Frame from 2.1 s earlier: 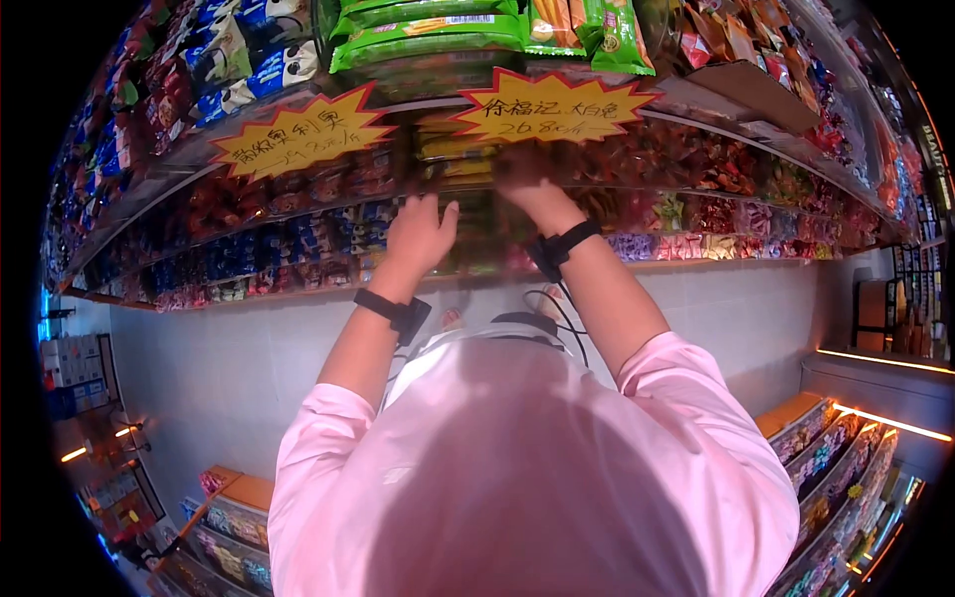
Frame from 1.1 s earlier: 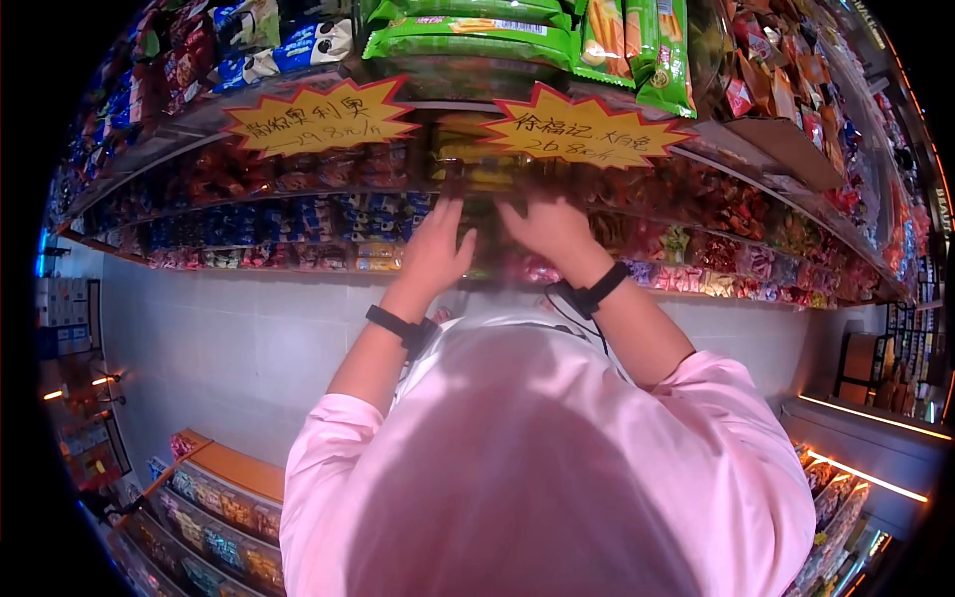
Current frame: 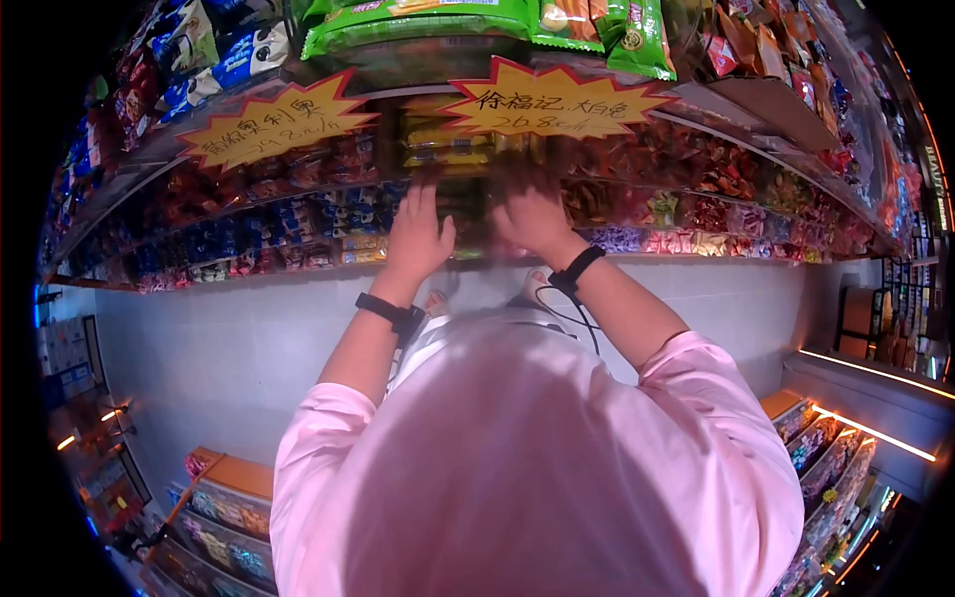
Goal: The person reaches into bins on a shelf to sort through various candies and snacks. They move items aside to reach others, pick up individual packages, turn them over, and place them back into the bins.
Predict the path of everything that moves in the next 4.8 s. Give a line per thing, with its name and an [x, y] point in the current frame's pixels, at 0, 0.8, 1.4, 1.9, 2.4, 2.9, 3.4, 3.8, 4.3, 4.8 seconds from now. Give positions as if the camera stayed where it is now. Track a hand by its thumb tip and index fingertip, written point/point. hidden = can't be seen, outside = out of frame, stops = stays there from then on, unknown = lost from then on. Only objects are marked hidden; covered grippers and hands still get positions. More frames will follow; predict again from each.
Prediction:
left hand: [446, 220]/[432, 178] [448, 221]/[435, 174] [438, 221]/[435, 181] [436, 220]/[436, 184] [442, 216]/[435, 178] [454, 226]/[433, 184] [393, 279]/[409, 272] [353, 317]/[363, 311] [406, 312]/[411, 297] [460, 268]/[460, 261]
right hand: [502, 205]/[498, 164] [503, 127]/[507, 112] [497, 144]/[506, 130] [485, 143]/[495, 122] [486, 199]/[511, 148] [497, 217]/[505, 157] [483, 207]/[516, 155] [479, 205]/[520, 162] [477, 208]/[513, 159] [487, 217]/[510, 157]

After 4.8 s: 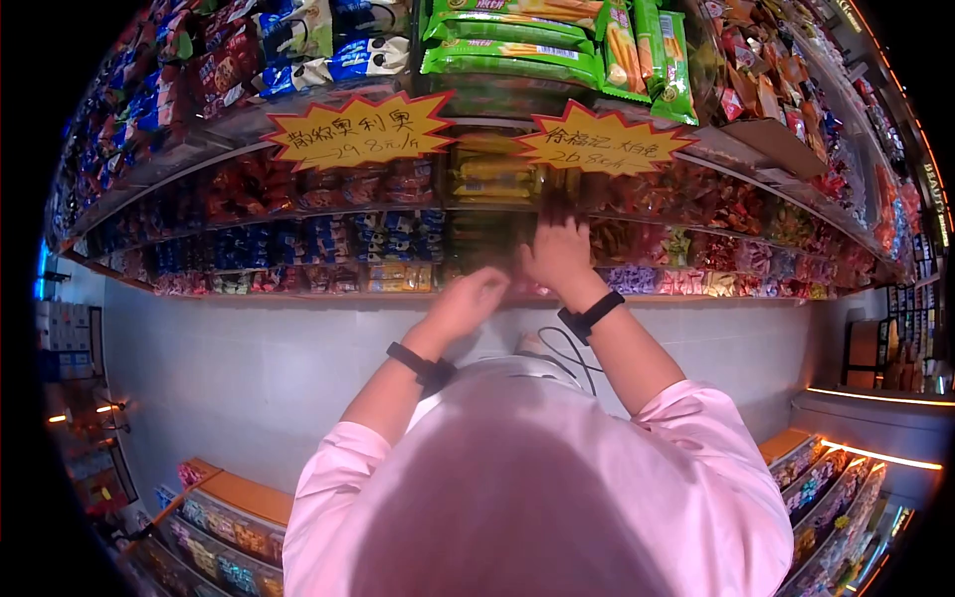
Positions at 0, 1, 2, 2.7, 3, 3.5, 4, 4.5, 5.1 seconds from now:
left hand: [502, 290]/[501, 285] [471, 295]/[471, 295] [496, 240]/[487, 202] [475, 241]/[477, 201] [476, 240]/[475, 214] [477, 239]/[473, 217] [484, 228]/[476, 212] [491, 211]/[488, 195] [499, 223]/[492, 178]
right hand: [525, 246]/[549, 193] [532, 253]/[551, 193] [529, 249]/[550, 195] [503, 164]/[486, 137] [497, 154]/[482, 136] [503, 158]/[491, 139] [500, 158]/[502, 154] [500, 178]/[494, 158] [473, 138]/[469, 108]

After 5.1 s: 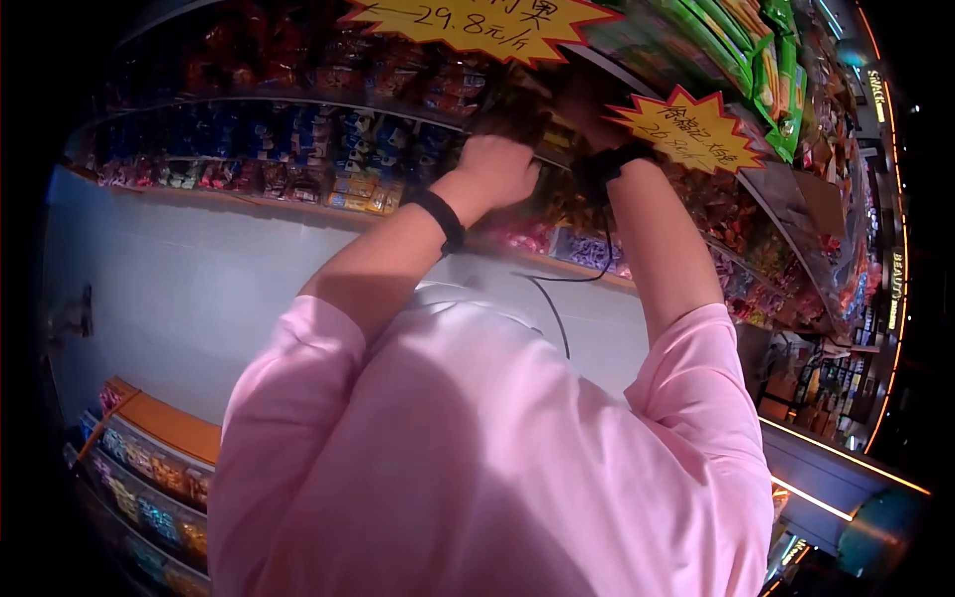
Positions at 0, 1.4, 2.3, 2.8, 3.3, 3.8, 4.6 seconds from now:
left hand: [532, 164]/[540, 116] [539, 169]/[502, 164] [531, 170]/[517, 167] [537, 180]/[537, 150] [492, 212]/[518, 167] [465, 225]/[490, 206] [540, 169]/[548, 142]
right hand: [540, 68]/[542, 37] [519, 92]/[519, 67] [552, 78]/[551, 56] [551, 98]/[549, 60] [548, 63]/[552, 45] [572, 47]/[567, 44] [557, 145]/[560, 104]

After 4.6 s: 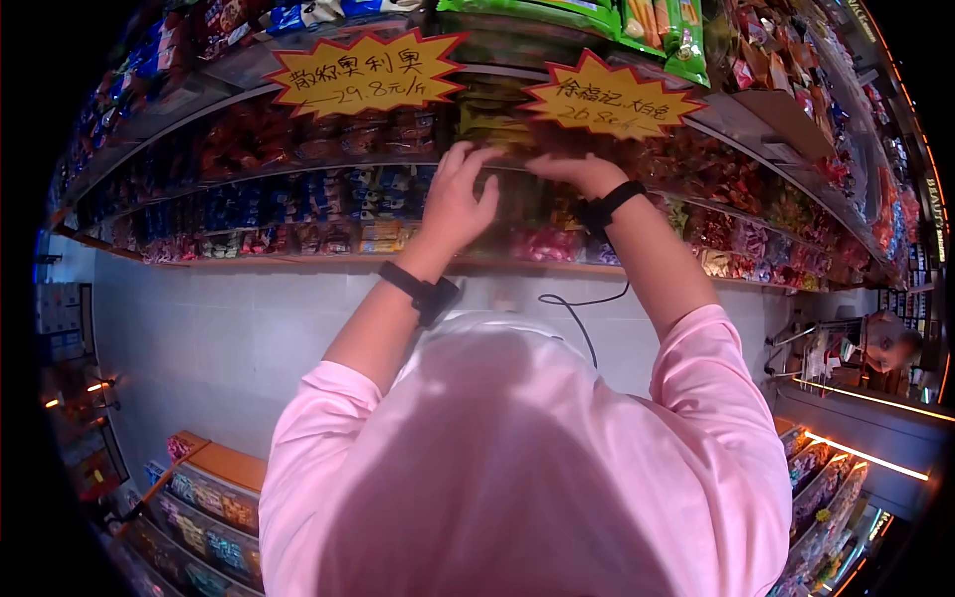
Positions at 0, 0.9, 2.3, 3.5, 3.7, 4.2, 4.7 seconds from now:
left hand: [493, 180]/[493, 155] [491, 196]/[477, 138] [320, 187]/[320, 148] [328, 177]/[321, 155] [324, 179]/[318, 159] [315, 166]/[317, 151] [336, 160]/[343, 148]
right hand: [515, 154]/[508, 116] [522, 195]/[516, 143] [359, 114]/[367, 95] [346, 146]/[333, 126] [343, 152]/[333, 133] [355, 153]/[346, 142] [361, 145]/[347, 133]

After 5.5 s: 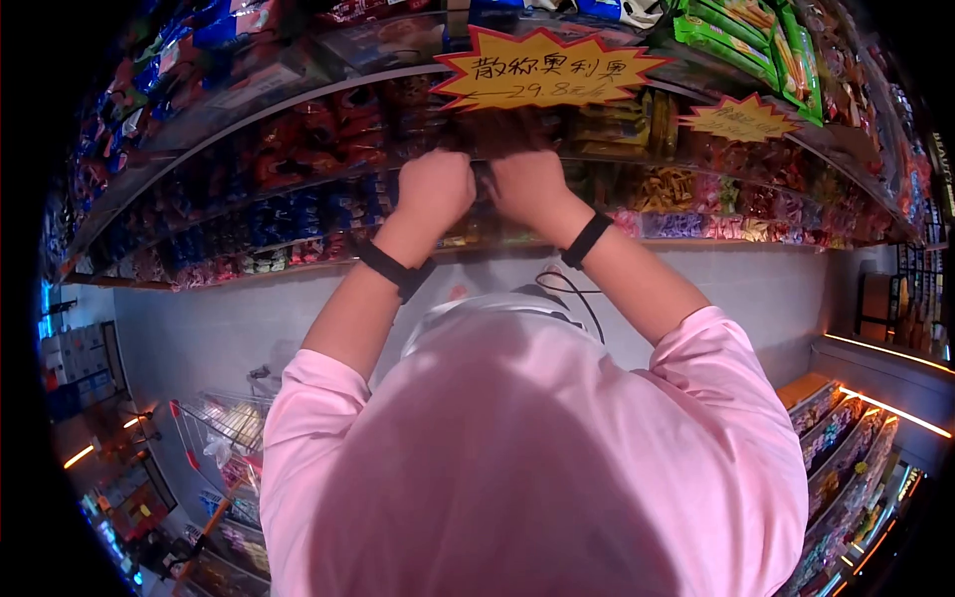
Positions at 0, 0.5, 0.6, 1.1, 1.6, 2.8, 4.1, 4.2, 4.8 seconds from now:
left hand: [458, 170]/[454, 168] [490, 214]/[482, 165] [493, 226]/[487, 172] [480, 214]/[467, 158] [479, 216]/[468, 167] [265, 173]/[265, 154] [289, 179]/[304, 164] [281, 182]/[293, 162] [291, 166]/[303, 147]
right hand: [481, 172]/[476, 119] [499, 196]/[492, 141] [505, 199]/[498, 146] [495, 204]/[485, 152] [489, 205]/[486, 153] [312, 160]/[304, 152] [314, 176]/[303, 160] [320, 179]/[309, 163] [332, 192]/[320, 166]

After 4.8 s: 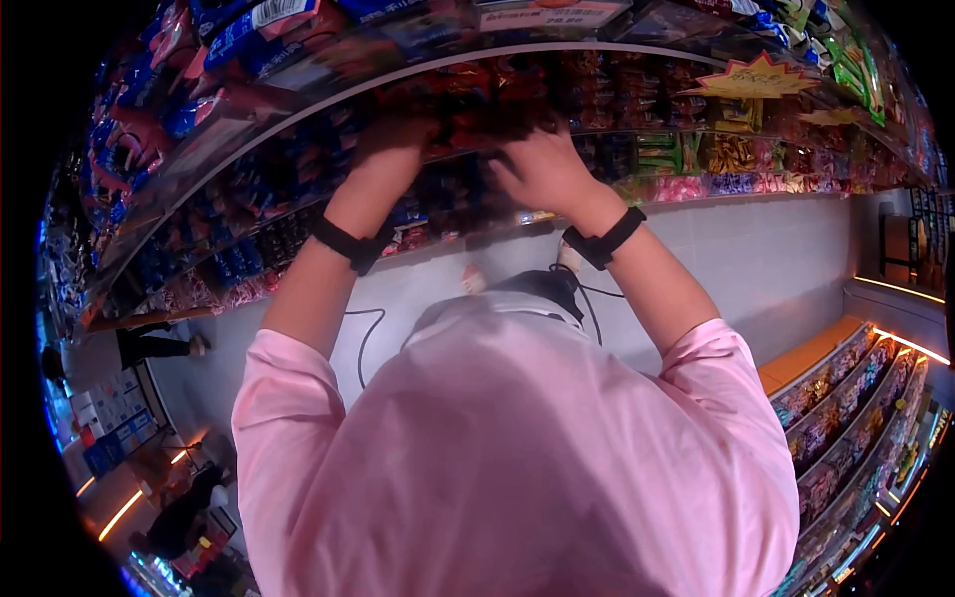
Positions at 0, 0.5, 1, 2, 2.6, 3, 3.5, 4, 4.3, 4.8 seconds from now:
red snack packet: hidden hidden hidden hidden hidden hidden hidden [387, 105] [374, 106] [419, 130]
left hand: [420, 138]/[435, 116] [425, 150]/[444, 116] [430, 113]/[442, 82] [439, 111]/[450, 96] [417, 102]/[415, 81] [405, 99]/[401, 74] [401, 87]/[397, 61] [398, 94]/[388, 66] [392, 98]/[375, 69] [420, 139]/[406, 112]
right hand: [500, 163]/[482, 134] [498, 129]/[480, 95] [467, 119]/[455, 87] [461, 111]/[447, 97] [462, 92]/[443, 62] [478, 85]/[458, 47] [469, 71]/[449, 50] [461, 77]/[449, 59] [476, 79]/[460, 61] [487, 117]/[472, 81]

